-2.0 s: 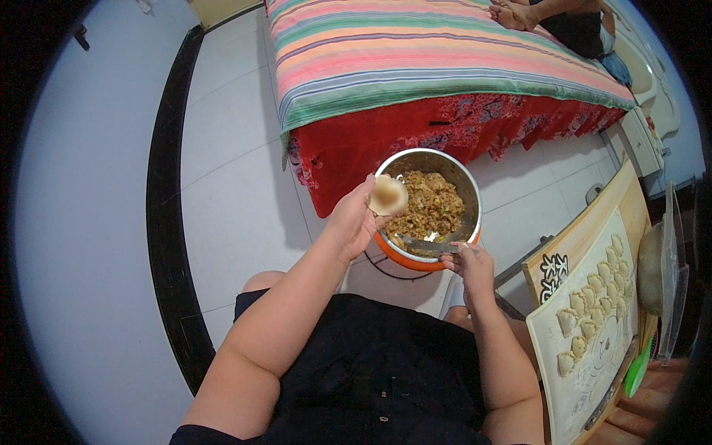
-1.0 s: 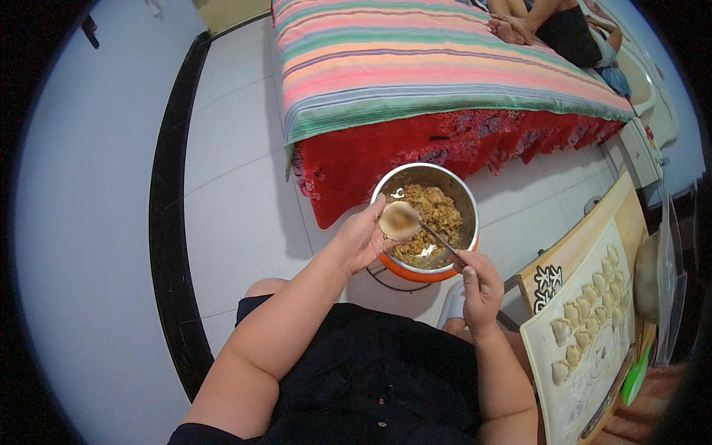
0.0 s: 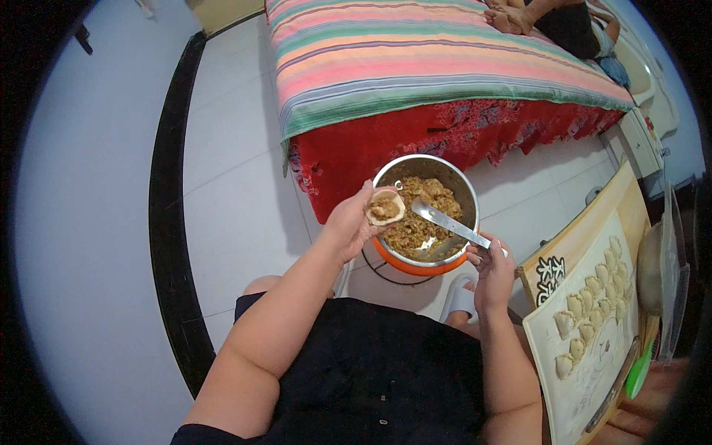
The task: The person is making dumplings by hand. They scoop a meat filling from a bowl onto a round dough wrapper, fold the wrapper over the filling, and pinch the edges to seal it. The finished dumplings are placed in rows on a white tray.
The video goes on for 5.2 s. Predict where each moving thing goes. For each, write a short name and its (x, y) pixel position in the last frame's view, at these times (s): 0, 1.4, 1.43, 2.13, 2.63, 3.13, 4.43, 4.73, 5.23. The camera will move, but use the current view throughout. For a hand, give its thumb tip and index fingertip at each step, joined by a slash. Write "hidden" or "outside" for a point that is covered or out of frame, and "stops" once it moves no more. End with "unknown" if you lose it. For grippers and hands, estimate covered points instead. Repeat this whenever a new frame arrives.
round dough wrapper / dumpling: (385, 207) (428, 243) (428, 243) (434, 254) (436, 236) (432, 240) (434, 247) stops
flat metal filling spatula: (454, 226) hidden hidden hidden (452, 276) stops
left hand: (369, 182)/(396, 192) (427, 231)/(442, 235) (428, 232)/(443, 236) (436, 239)/(440, 223) (432, 250)/(439, 220) (428, 255)/(436, 225) (430, 261)/(442, 231) (431, 263)/(441, 237) (431, 265)/(437, 246)
right hand: (495, 239)/(481, 234) (441, 266)/(439, 255) (441, 266)/(439, 254) (444, 258)/(447, 249) (473, 242)/(469, 228) (454, 252)/(452, 242) (456, 255)/(460, 245) (453, 261)/(454, 251) (453, 261)/(458, 243)

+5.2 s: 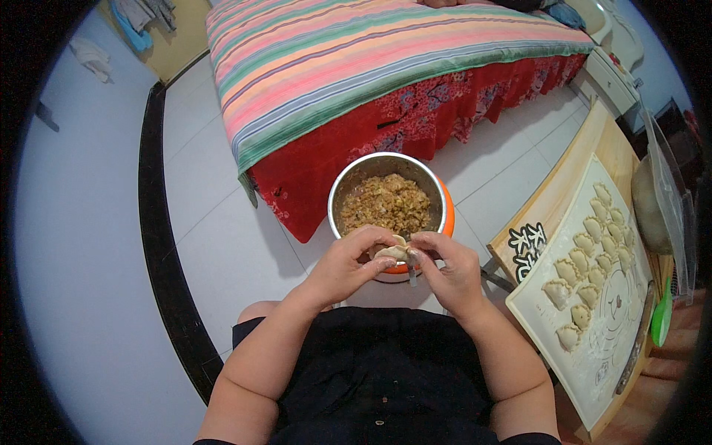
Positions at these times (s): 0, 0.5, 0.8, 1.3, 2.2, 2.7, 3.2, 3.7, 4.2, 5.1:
round dough wrapper / dumpling: (392, 250) (393, 256) (395, 254) (397, 252) (390, 227) (390, 236) (393, 239) (394, 235) (396, 246) (397, 242)
left hand: (393, 264)/(396, 243) (394, 269)/(399, 248) (391, 264)/(396, 242) (394, 266)/(400, 249) (399, 248)/(401, 222) (401, 254)/(403, 228) (398, 254)/(404, 235) (398, 252)/(404, 230) (401, 262)/(408, 238) (401, 255)/(410, 237)
right hand: (416, 254)/(416, 236) (414, 256)/(412, 247) (414, 255)/(416, 248) (414, 259)/(411, 242) (408, 245)/(411, 225) (405, 250)/(406, 239) (411, 249)/(412, 237) (413, 246)/(415, 227) (406, 255)/(400, 241) (414, 247)/(411, 225)

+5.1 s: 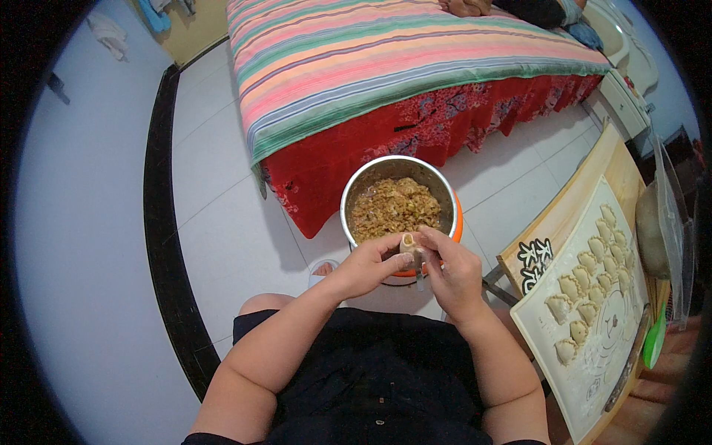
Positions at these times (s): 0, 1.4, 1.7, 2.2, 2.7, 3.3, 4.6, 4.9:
round dough wrapper / dumpling: (409, 246) (412, 258) (411, 230) (423, 231) (433, 245) (450, 255) (430, 254) (431, 255)
left hand: (412, 259)/(421, 242) (411, 257)/(420, 247) (401, 210)/(421, 213) (411, 213)/(434, 215) (422, 225)/(446, 229) (443, 242)/(464, 240) (422, 235)/(436, 228) (426, 240)/(440, 233)
right hand: (426, 252)/(425, 230) (418, 251)/(421, 223) (470, 271)/(483, 243) (623, 338)/(629, 320) (565, 354)/(584, 328) (517, 273)/(516, 254) (440, 244)/(442, 223) (441, 244)/(444, 219)

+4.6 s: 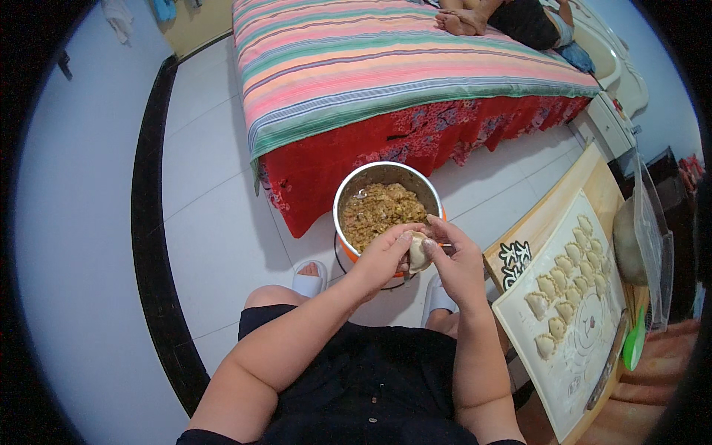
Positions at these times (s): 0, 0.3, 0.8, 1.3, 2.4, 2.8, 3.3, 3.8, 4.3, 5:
round dough wrapper / dumpling: (418, 251) (419, 253) (413, 260) (419, 253) (418, 237) (419, 237) (419, 241) (421, 244) (414, 240) (407, 238)
left hand: (411, 234)/(423, 229) (415, 239)/(427, 234) (411, 243)/(420, 237) (416, 242)/(424, 226) (413, 241)/(411, 203) (418, 242)/(421, 206) (413, 242)/(423, 223) (413, 245)/(422, 224) (412, 238)/(420, 221) (411, 240)/(414, 217)
right hand: (428, 242)/(430, 223) (429, 242)/(432, 219) (421, 243)/(424, 222) (429, 242)/(432, 213) (437, 245)/(451, 213) (437, 246)/(454, 211) (429, 244)/(439, 211) (431, 245)/(434, 220) (432, 246)/(449, 213) (430, 244)/(446, 213)

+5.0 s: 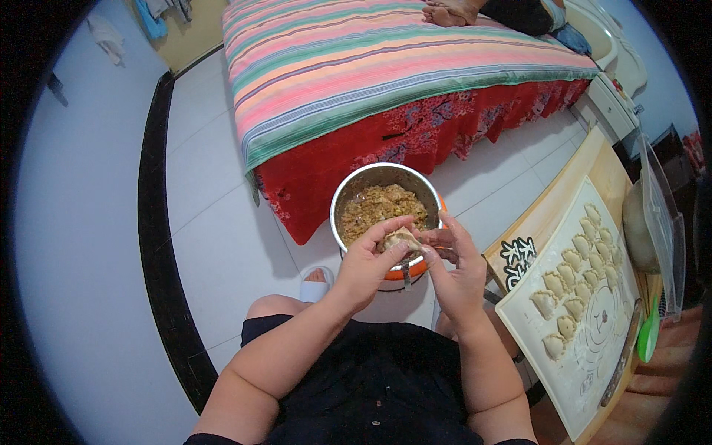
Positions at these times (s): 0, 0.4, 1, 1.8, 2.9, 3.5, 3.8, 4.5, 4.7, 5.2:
round dough wrapper / dumpling: (402, 243) (413, 252) (407, 245) (390, 250) (419, 260) (410, 267) (406, 272) (535, 356) (581, 362) (579, 355)
left hand: (406, 245)/(409, 220) (417, 257)/(423, 231) (389, 229)/(409, 216) (367, 215)/(400, 215) (394, 259)/(401, 244) (387, 270)/(400, 261) (385, 274)/(396, 265) (379, 231)/(381, 199) (390, 240)/(394, 209) (398, 235)/(398, 206)
right hand: (426, 248)/(440, 214) (425, 248)/(436, 219) (425, 256)/(431, 224) (408, 268)/(414, 230) (408, 270)/(410, 248) (402, 278)/(402, 253) (401, 281)/(398, 256) (514, 362)/(519, 332) (562, 364)/(576, 342) (564, 364)/(584, 336)

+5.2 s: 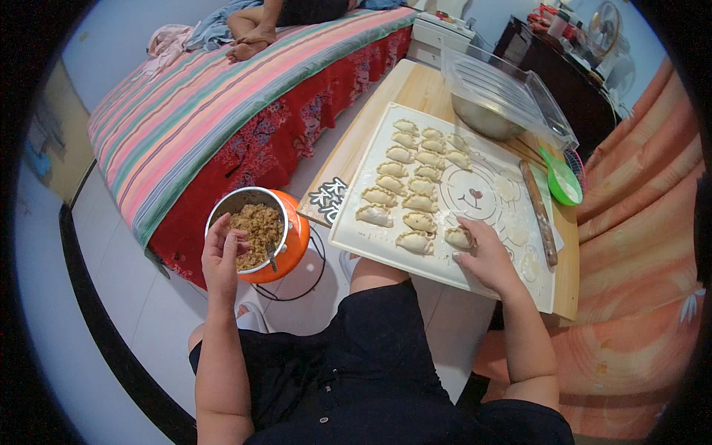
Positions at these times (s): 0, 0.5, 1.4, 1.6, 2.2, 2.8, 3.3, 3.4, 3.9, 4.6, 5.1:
round dough wrapper / dumpling: (458, 237) (457, 241) (457, 243) (453, 241) (452, 239) (458, 172) (458, 178) stops
round dough wrapper: (517, 234) (517, 234) (517, 234) (517, 234) (517, 234) (517, 234) (517, 234) (517, 234) (520, 223) (522, 210) (279, 242)
left hand: (232, 233)/(227, 215) (230, 233)/(227, 216) (235, 238)/(234, 221) (246, 240)/(247, 224) (270, 246)/(272, 228) (267, 241)/(271, 225) (252, 232)/(265, 229) unknown
right hand: (459, 254)/(461, 221) (463, 253)/(462, 226) (475, 247)/(472, 236) (465, 242)/(460, 229) (452, 252)/(449, 235) (461, 177)/(464, 166) (455, 245)/(454, 221) (458, 255)/(457, 230) (507, 226)/(508, 227) (531, 198)/(530, 197) (295, 216)/(290, 215)

